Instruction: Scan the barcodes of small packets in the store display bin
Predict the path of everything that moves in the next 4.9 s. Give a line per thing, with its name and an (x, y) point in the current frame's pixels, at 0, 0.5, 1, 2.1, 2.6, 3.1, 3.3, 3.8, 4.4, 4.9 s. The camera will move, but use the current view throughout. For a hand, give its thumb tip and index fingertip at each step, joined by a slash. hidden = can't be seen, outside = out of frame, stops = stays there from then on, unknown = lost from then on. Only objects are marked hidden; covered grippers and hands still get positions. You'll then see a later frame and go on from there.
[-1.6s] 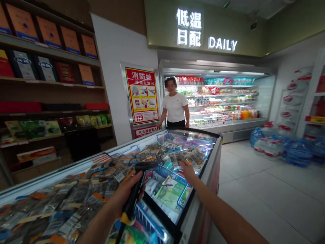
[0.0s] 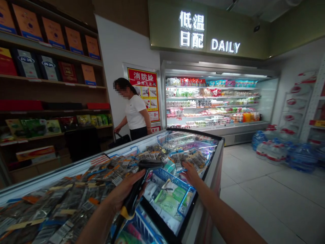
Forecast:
black and yellow barcode scanner: (139, 182) (139, 183) (138, 181) (142, 182) (143, 182) (143, 183) (143, 183) (121, 185) (87, 212) (79, 217)
left hand: (145, 170)/(145, 181) (145, 171)/(146, 182) (144, 170)/(145, 181) (148, 171)/(149, 181) (149, 172)/(150, 181) (150, 172)/(153, 179) (149, 172)/(151, 180) (128, 171)/(129, 182) (97, 193)/(99, 204) (93, 192)/(94, 210)
right hand: (182, 162)/(182, 163) (183, 161)/(183, 161) (182, 163)/(182, 163) (182, 163)/(180, 163) (182, 163)/(181, 163) (182, 163)/(179, 162) (182, 163)/(179, 162) (185, 162)/(184, 160) (162, 172)/(161, 168) (121, 231)/(123, 200)

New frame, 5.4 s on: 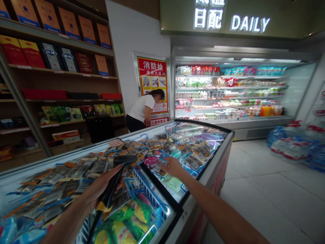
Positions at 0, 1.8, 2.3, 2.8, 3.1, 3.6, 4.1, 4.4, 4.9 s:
black and yellow barcode scanner: (115, 180) (147, 166) (144, 164) (148, 164) (148, 165) (139, 164) (132, 167) (124, 172) (124, 166)
small snack packet with blue edge: (159, 167) (179, 150) (178, 149) (179, 149) (179, 149) (184, 145) hidden hidden hidden
left hand: (123, 165)/(124, 176) (152, 157)/(152, 164) (151, 154)/(151, 162) (153, 156)/(153, 162) (153, 155)/(155, 162) (145, 153)/(146, 161) (138, 157)/(138, 166) (130, 160)/(132, 173) (128, 157)/(129, 169)
right hand: (161, 168)/(162, 161) (180, 151)/(180, 147) (180, 150)/(182, 147) unknown

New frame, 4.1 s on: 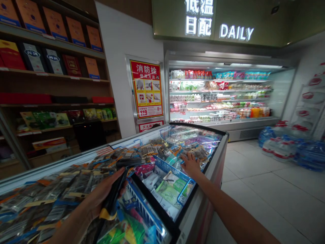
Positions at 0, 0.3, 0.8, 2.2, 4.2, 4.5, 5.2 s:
black and yellow barcode scanner: (119, 183) (109, 190) (109, 183) (121, 191) (150, 168) (151, 170) (145, 174)
small snack packet with tan edge: hidden hidden (146, 151) (160, 164) hidden (182, 157) (186, 156)
left hand: (126, 170)/(127, 181) (117, 175)/(119, 190) (115, 171)/(116, 186) (129, 177)/(131, 187) (157, 159)/(158, 168) (158, 161)/(159, 170) (154, 164)/(153, 175)
right hand: (182, 164)/(181, 156) (182, 158)/(183, 150) (150, 147)/(153, 143) (167, 158)/(166, 160) unknown

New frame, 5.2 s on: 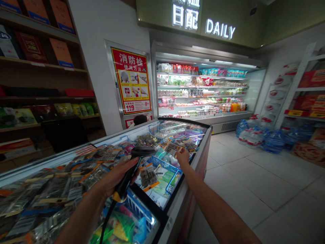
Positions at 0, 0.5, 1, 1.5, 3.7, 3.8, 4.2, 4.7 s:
black and yellow barcode scanner: (131, 170) (117, 183) (108, 183) (102, 186) (128, 175) (122, 175) (118, 176) (112, 175)
small snack packet with orange edge: (148, 178) (148, 178) (148, 178) (155, 178) hidden (177, 152) hidden hidden
left hand: (140, 159)/(140, 170) (128, 170)/(127, 185) (117, 167)/(119, 178) (111, 170)/(114, 181) (133, 161)/(134, 173) (129, 161)/(130, 172) (124, 162)/(125, 172) (118, 161)/(119, 171)
right hand: (177, 152)/(177, 148) (173, 159)/(172, 154) (155, 162)/(156, 156) (160, 172)/(163, 168) unknown

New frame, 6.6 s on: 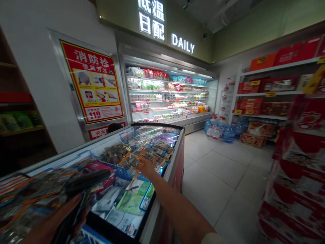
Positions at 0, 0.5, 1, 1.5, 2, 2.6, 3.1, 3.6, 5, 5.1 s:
black and yellow barcode scanner: hidden hidden (32, 224) (17, 231) (31, 227) (63, 223) (68, 223) (49, 228) outside (29, 243)
small dark snack packet: (132, 164) (143, 156) hidden hidden hidden hidden hidden hidden hidden hidden
small snack packet with cream edge: hidden hidden (79, 190) (72, 191) (100, 194) (130, 162) (130, 164) (140, 157) hidden hidden
small snack packet with blue edge: hidden hidden hidden hidden hidden hidden hidden hidden (93, 192) (112, 184)
right hand: (135, 169)/(135, 164) (140, 166)/(142, 157) (146, 165)/(142, 161) (88, 188)/(86, 177) (107, 187)/(112, 177) (139, 162)/(139, 160) (139, 162)/(139, 160) (144, 160)/(148, 151) (107, 195)/(104, 194) (117, 184)/(121, 184)

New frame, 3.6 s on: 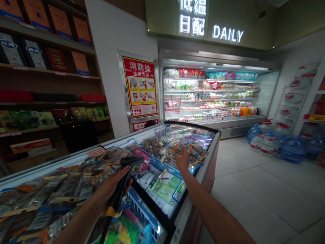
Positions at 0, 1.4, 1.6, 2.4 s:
black and yellow barcode scanner: (122, 182) (107, 185) (114, 186) (126, 188)
small snack packet with blue edge: hidden (140, 169) (152, 167) (165, 159)
left hand: (130, 167)/(131, 177) (117, 169)/(117, 181) (124, 171)/(123, 180) (137, 175)/(137, 184)
right hand: (177, 155)/(181, 147) (149, 175)/(146, 173) (156, 169)/(158, 170) (169, 155)/(169, 157)

